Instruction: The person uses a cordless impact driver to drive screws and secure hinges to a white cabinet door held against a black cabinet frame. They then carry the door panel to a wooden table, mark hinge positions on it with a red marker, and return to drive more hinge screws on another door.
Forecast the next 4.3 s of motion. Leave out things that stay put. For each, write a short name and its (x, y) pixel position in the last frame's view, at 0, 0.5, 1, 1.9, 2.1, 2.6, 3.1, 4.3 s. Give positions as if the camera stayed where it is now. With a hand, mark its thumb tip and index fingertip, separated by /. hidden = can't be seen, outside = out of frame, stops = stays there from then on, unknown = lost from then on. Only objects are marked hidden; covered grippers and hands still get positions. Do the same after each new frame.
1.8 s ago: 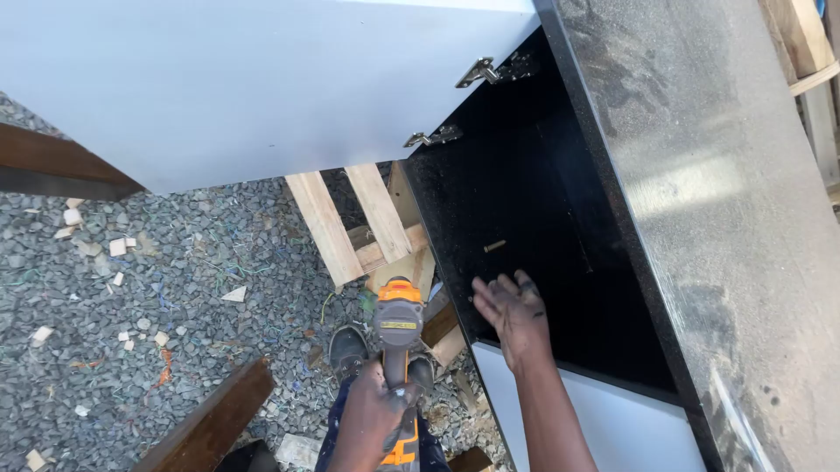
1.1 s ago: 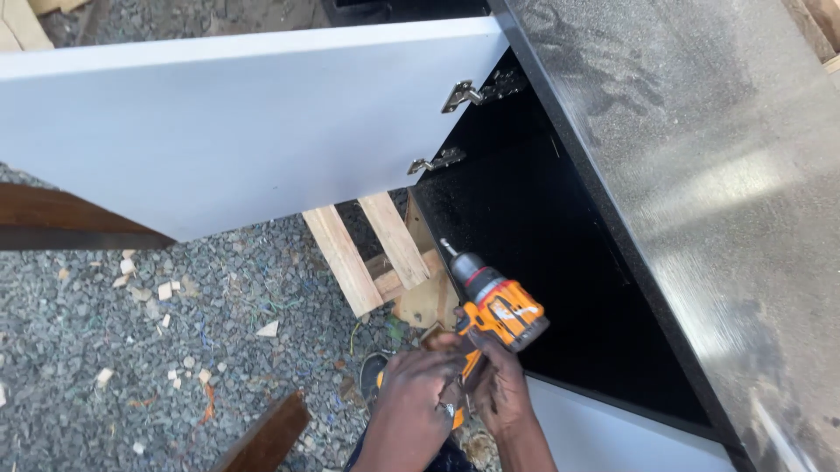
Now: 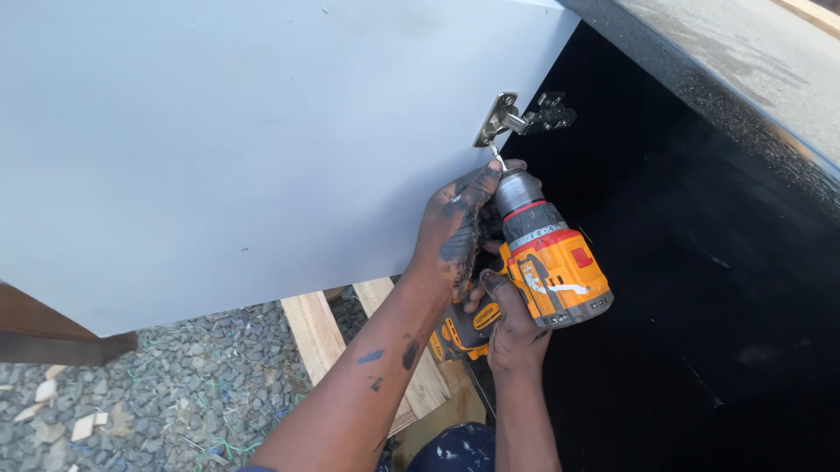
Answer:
orange cordless drill driver: (545, 273) (544, 271) (544, 271) (559, 260) (547, 263) (559, 260) (559, 266) (591, 294)
left hand: (500, 164)/(515, 169) (501, 164)/(520, 166) (495, 161)/(517, 163) (478, 151)/(504, 150) (480, 153)/(503, 156) (485, 153)/(504, 151) (485, 144)/(510, 142) (492, 158)/(524, 153)
right hand: (486, 257)/(471, 283) (489, 268)/(473, 288) (487, 262)/(469, 284) (504, 267)/(489, 250) (495, 270)/(479, 259) (509, 274)/(503, 281) (506, 276)/(504, 275) (535, 301)/(530, 271)

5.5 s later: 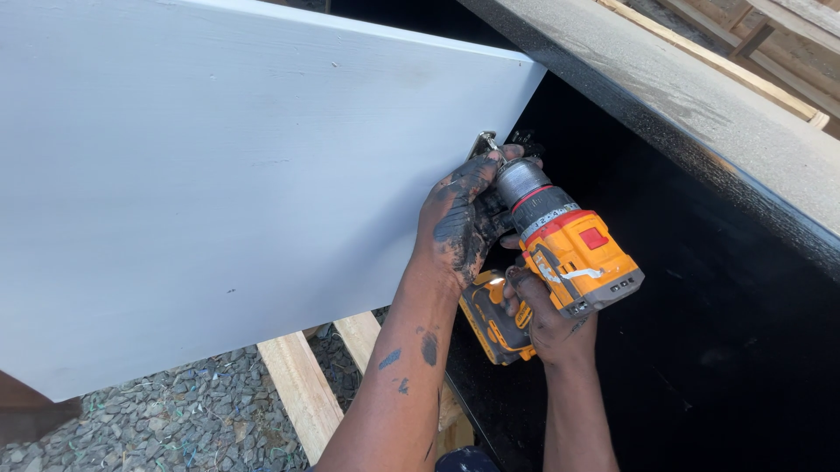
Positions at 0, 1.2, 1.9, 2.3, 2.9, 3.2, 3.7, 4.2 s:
orange cordless drill driver: (564, 260) (570, 255) (584, 283) (597, 310) (594, 282) (597, 291) (616, 335) (604, 347)
white cabinet door: (236, 190) (236, 190) (236, 190) (201, 194) (200, 199) (201, 192) (208, 194) (229, 195)
left hand: (500, 156)/(537, 148) (486, 148)/(512, 139) (480, 161)/(481, 125) (457, 101)/(473, 45) (468, 125)/(508, 110) (481, 125)/(490, 135) (509, 134)/(494, 153) (487, 146)/(494, 153)
right hand: (510, 260)/(501, 290) (517, 267)/(510, 264) (536, 299)/(532, 276) (544, 325)/(536, 292) (538, 300)/(531, 270) (541, 305)/(533, 276) (563, 347)/(556, 317) (560, 361)/(552, 333)

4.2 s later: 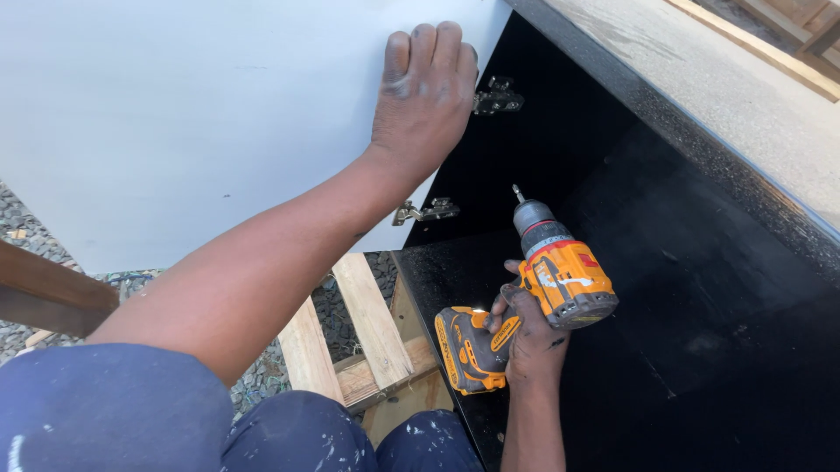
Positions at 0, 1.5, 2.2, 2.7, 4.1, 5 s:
orange cordless drill driver: (554, 282) (435, 288) (442, 280) (440, 275) (438, 282) (472, 306)
white cabinet door: (230, 105) (245, 125) (243, 128) (234, 122) (237, 121) (237, 129)
left hand: (445, 65)/(453, 75) (314, 240)/(316, 233) (313, 241)/(315, 245) (291, 251)/(309, 239) (279, 265)/(315, 246) (435, 234)/(442, 236)
right hand: (510, 290)/(509, 267) (395, 298)/(394, 279) (405, 283)/(397, 268) (400, 282)/(398, 270) (398, 281)/(388, 302) (431, 311)/(424, 306)

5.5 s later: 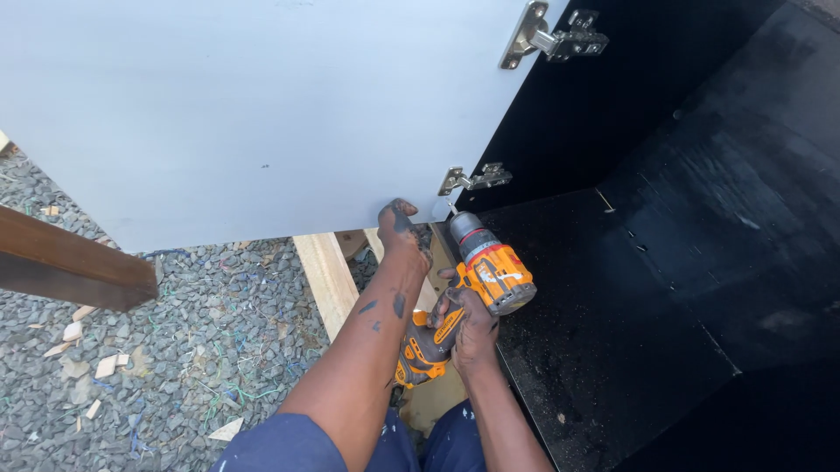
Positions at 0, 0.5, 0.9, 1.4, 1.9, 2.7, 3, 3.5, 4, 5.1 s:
orange cordless drill driver: (488, 279) (487, 274) (486, 275) (488, 274) (483, 276) (481, 274) (481, 277) (483, 283) (484, 285) (555, 269)
left hand: (416, 212)/(402, 218) (414, 209)/(409, 209) (413, 208)/(410, 205) (414, 209)/(410, 211) (416, 211)/(406, 214) (414, 214)/(398, 220) (416, 215)/(406, 217) (418, 212)/(411, 212) (444, 194)/(460, 203) (516, 237)/(519, 252)
right hand: (448, 292)/(440, 274) (446, 281)/(434, 289) (445, 279)/(433, 301) (452, 278)/(440, 276) (446, 286)/(436, 269) (443, 274)/(433, 300) (442, 275)/(431, 300) (446, 279)/(435, 304) (447, 283)/(434, 289) (525, 289)/(546, 285)

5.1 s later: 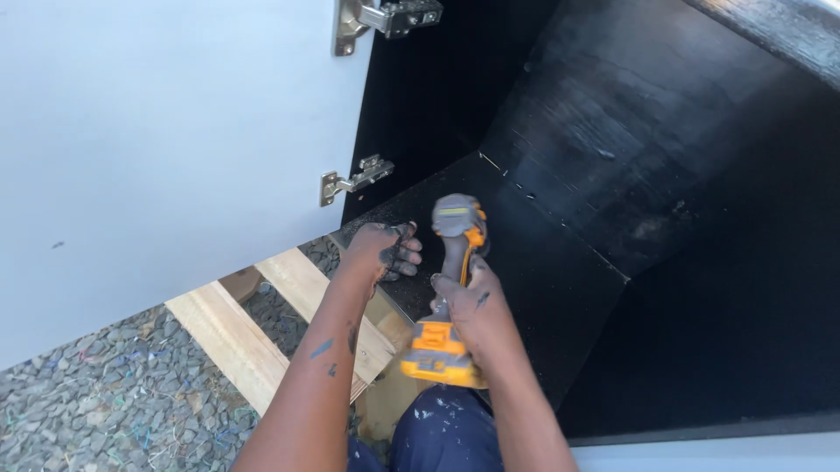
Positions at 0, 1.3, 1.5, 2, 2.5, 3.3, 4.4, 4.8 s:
white cabinet door: (164, 144) (33, 127) (8, 158) (274, 173) (342, 260) hidden hidden hidden
left hand: (414, 224)/(422, 237) outside outside (253, 405)/(179, 196) outside/(460, 411) unknown
right hand: (435, 280)/(454, 267) outside/(160, 29) unknown

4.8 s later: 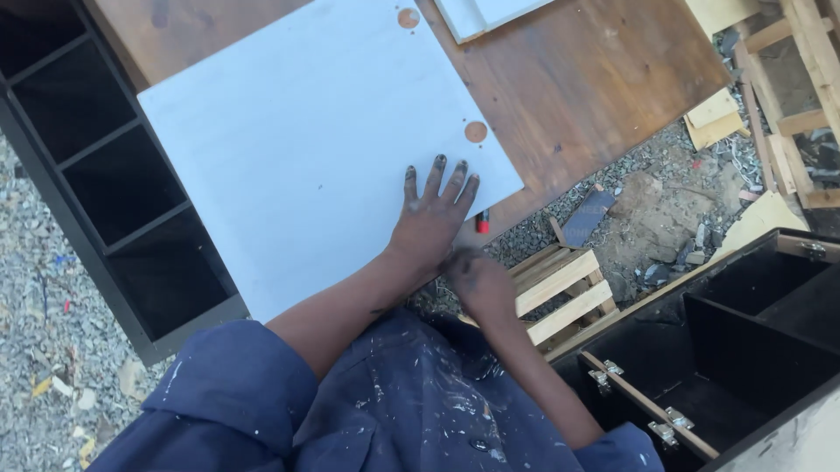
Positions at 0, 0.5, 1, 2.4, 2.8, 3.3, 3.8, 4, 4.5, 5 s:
black marker with red end: (482, 220) (528, 177) (568, 136) (528, 154) (500, 146) (492, 151) stops
red marker cap: hidden (502, 168) (556, 114) (443, 181) (455, 184) stops
left hand: (444, 229)/(473, 182) (448, 232)/(472, 188) (448, 238)/(468, 199) (455, 175)/(446, 187) (463, 189)/(452, 181) stops
right hand: (442, 265)/(450, 267) (547, 195)/(555, 168) (558, 150)/(566, 138) (528, 165)/(540, 157) (508, 154)/(510, 141) (485, 159)/(493, 152) stops

